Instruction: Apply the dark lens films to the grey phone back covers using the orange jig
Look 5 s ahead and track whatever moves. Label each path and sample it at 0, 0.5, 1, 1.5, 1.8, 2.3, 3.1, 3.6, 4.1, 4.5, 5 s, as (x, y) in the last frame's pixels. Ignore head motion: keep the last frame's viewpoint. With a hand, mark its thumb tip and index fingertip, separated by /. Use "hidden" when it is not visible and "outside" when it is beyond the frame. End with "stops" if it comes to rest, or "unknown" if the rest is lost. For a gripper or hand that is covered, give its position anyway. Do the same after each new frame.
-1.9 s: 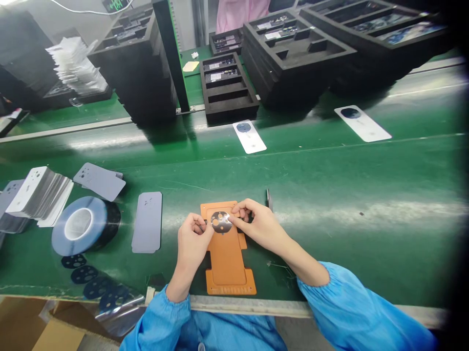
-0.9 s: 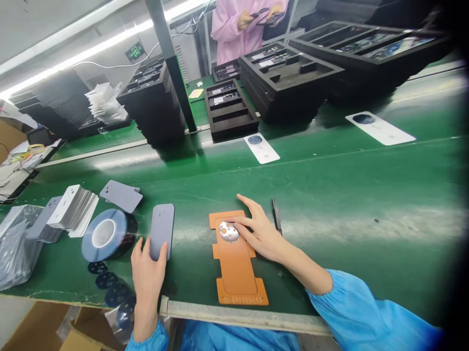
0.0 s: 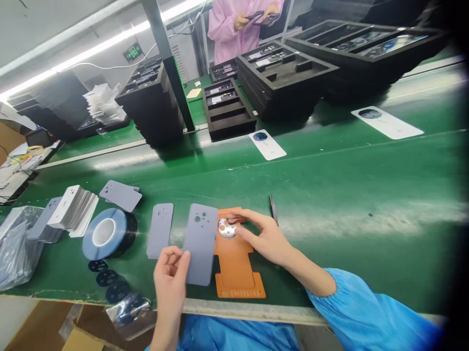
grey and white phone back cover: (199, 244) (232, 253) (234, 251) (234, 250) (237, 250) (246, 248) (230, 251) (218, 163) (222, 157) (223, 155) (235, 154)
round dark lens film: (227, 228) hidden hidden hidden hidden hidden (226, 226) (214, 154) (219, 149) (220, 150) (231, 146)
round dark lens film: hidden hidden hidden hidden hidden hidden hidden hidden (133, 300) (130, 295) (138, 290)
clear backing strip of lens films: (117, 291) (117, 291) (117, 291) (117, 291) (117, 291) (117, 291) (117, 291) (117, 291) (117, 291) (120, 290) (126, 285)
left hand: (185, 251)/(178, 257) (222, 268)/(213, 255) (222, 270)/(210, 245) (219, 270)/(211, 245) (218, 270)/(208, 245) (220, 273)/(218, 253) (193, 271)/(196, 249) (131, 314)/(128, 301) (128, 310)/(117, 298) (128, 309)/(139, 297) (141, 303)/(150, 283)
right hand: (234, 228)/(229, 215) (242, 235)/(228, 214) (244, 238)/(230, 215) (216, 270)/(216, 235) (210, 257)/(213, 228) (231, 278)/(227, 251) (220, 278)/(216, 255) (206, 172)/(209, 167) (213, 173)/(214, 166) (199, 181)/(199, 178) (135, 293)/(123, 287)

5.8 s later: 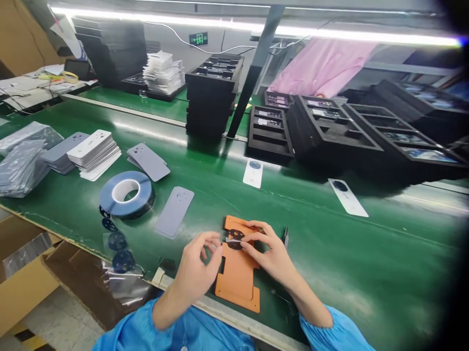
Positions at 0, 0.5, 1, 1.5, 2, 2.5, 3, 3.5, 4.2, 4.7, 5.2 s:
grey and white phone back cover: (174, 212) (174, 212) (174, 212) (174, 212) (174, 212) (174, 212) (174, 212) (174, 212) (195, 217) (252, 242) (254, 259)
round dark lens film: (234, 239) (246, 235) (248, 234) (250, 234) (252, 234) (255, 236) (247, 235) (251, 238) (275, 241) hidden hidden
left hand: (217, 248)/(219, 240) (232, 232)/(229, 228) (234, 232)/(230, 229) (234, 233)/(230, 230) (232, 234)/(230, 230) (233, 234)/(231, 230) (141, 258)/(134, 247) (148, 233)/(149, 222) (178, 233)/(182, 222) (241, 286)/(251, 268) (232, 294)/(247, 284)
right hand: (243, 241)/(243, 243) (253, 239)/(251, 237) (253, 238)/(251, 237) (256, 240)/(253, 236) (259, 236)/(256, 234) (259, 236)/(256, 233) (255, 237)/(252, 228) (234, 232)/(229, 230) (243, 235)/(235, 228) (255, 236)/(256, 206) (257, 244)/(248, 225)

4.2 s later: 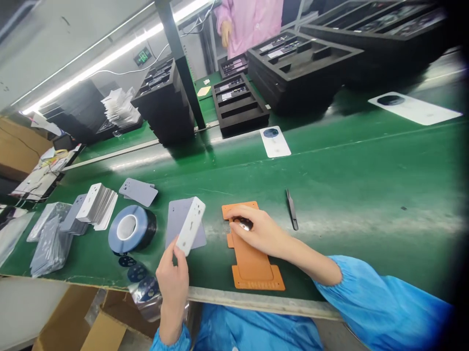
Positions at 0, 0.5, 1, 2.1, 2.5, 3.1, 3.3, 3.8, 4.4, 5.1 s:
grey and white phone back cover: (191, 226) (240, 228) (248, 246) (247, 239) (257, 241) (238, 240) (233, 203) (231, 150) (240, 151) (240, 151)
round dark lens film: (243, 223) hidden hidden hidden hidden (228, 219) (223, 187) (225, 143) (237, 143) (237, 143)
round dark lens film: hidden hidden hidden hidden hidden (144, 293) (144, 293) (144, 296) (161, 279) (209, 243)
clear backing strip of lens films: (142, 283) (142, 283) (142, 283) (142, 283) (142, 283) (142, 283) (142, 283) (146, 289) (155, 272) (140, 287)
left hand: (177, 249)/(179, 237) (253, 274)/(253, 253) (252, 285)/(261, 269) (250, 285)/(258, 269) (239, 281)/(246, 272) (203, 257)/(205, 239) (194, 264)/(185, 245) (152, 306)/(131, 299) (166, 291)/(168, 278) (181, 290)/(178, 280)
right hand: (233, 224)/(225, 221) (242, 221)/(236, 190) (254, 226)/(238, 211) (224, 246)/(229, 219) (253, 261)/(249, 237) (224, 264)/(222, 242) (217, 220)/(219, 204) (220, 165)/(221, 160) (156, 276)/(147, 272) (214, 247)/(212, 246)

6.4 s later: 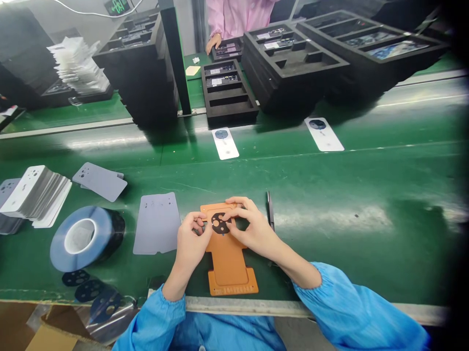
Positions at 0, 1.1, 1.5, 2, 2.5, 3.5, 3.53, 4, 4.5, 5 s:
grey and white phone back cover: (162, 222) (162, 222) (162, 222) (162, 222) (166, 223) (226, 249) (226, 249) (220, 247) stops
left hand: (211, 225)/(206, 220) (211, 225)/(207, 220) (209, 226)/(207, 220) (184, 223)/(179, 216) (168, 229)/(154, 229) (224, 263)/(218, 261) (223, 263)/(217, 261) (221, 258)/(213, 254) (221, 259)/(203, 231) (215, 259)/(204, 233)
right hand: (230, 223)/(224, 222) (232, 216)/(233, 213) (232, 217)/(233, 213) (239, 218)/(233, 212) (241, 219)/(234, 212) (237, 236)/(229, 210) (237, 236)/(228, 212) (236, 236)/(225, 215) (230, 237)/(220, 210) (206, 264)/(207, 224)

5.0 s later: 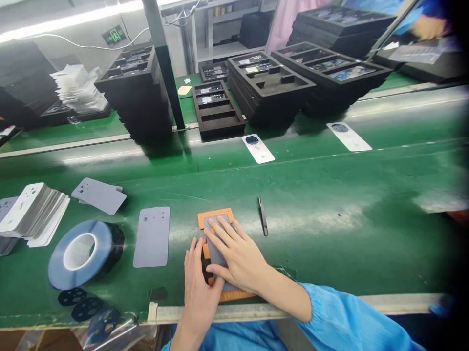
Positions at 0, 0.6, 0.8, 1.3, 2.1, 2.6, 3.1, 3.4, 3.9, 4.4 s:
grey and white phone back cover: (221, 252) (234, 247) (232, 254) (208, 212) (214, 155) stops
round dark lens film: hidden hidden hidden (202, 194) (211, 146) stops
round dark lens film: hidden (101, 327) (101, 327) (101, 327) (109, 316) (117, 310) (174, 260) (214, 229) stops
clear backing strip of lens films: (95, 316) (95, 316) (95, 316) (95, 316) (94, 317) (94, 312) (78, 314) stops
left hand: (214, 266)/(203, 240) (213, 268)/(211, 250) (193, 270)/(195, 248) (167, 274)/(158, 253) (113, 322)/(114, 298) (116, 314)/(118, 286) (75, 294)/(113, 271) (121, 259)/(112, 252) (135, 294)/(94, 289) (208, 232)/(203, 231)
right hand: (205, 270)/(204, 231) (229, 270)/(224, 245) (220, 288)/(207, 261) (193, 233)/(195, 217) (171, 196)/(169, 192) (126, 303)/(114, 306) (177, 254)/(186, 256) (218, 228)/(221, 227) (224, 227)/(221, 224) (224, 227)/(221, 225)

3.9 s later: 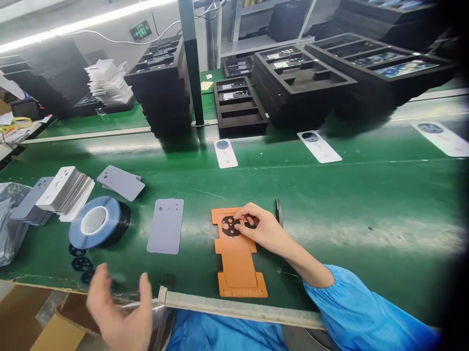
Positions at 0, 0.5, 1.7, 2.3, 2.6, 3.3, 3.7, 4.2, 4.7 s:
grey and white phone back cover: (166, 225) (166, 225) (166, 225) (166, 225) (169, 222) (166, 221) (164, 222) (161, 231) (160, 243)
left hand: (150, 274)/(117, 264) (222, 228)/(217, 226) (221, 229)/(217, 230) (213, 228)/(210, 229) (181, 229)/(162, 219) (172, 228)/(160, 218) (168, 224)/(152, 217) (165, 225)/(150, 226) (165, 230)/(151, 228)
right hand: (239, 225)/(236, 222) (239, 225)/(236, 223) (246, 223)/(243, 223) (250, 224)/(245, 222) (250, 223)/(244, 221) (248, 222)/(243, 219) stops

